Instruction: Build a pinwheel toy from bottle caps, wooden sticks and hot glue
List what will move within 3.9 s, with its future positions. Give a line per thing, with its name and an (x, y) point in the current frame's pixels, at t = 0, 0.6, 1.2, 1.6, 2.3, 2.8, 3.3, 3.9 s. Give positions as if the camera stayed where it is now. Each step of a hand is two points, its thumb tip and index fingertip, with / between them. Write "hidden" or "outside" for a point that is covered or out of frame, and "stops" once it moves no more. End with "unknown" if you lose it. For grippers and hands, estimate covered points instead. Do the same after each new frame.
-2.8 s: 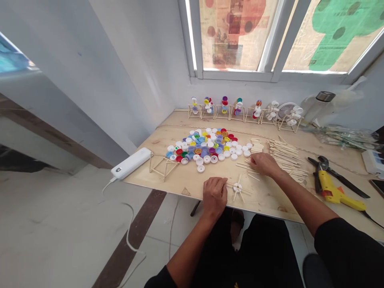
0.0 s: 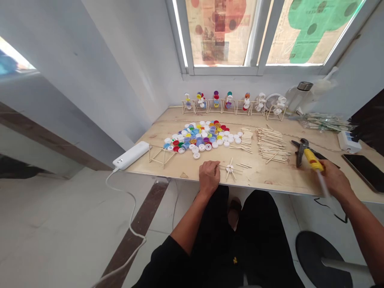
yellow hot glue gun: hidden (266, 166) (270, 166) (272, 166) stops
short wooden stick: hidden hidden hidden hidden hidden (232, 155) (217, 158) (219, 168)
left hand: (216, 168)/(220, 164) (216, 168)/(221, 165) (217, 166)/(221, 162) (246, 165)/(243, 168) (246, 162)/(244, 166) (236, 159)/(234, 152) (216, 157)/(216, 156) (217, 168)/(218, 167)

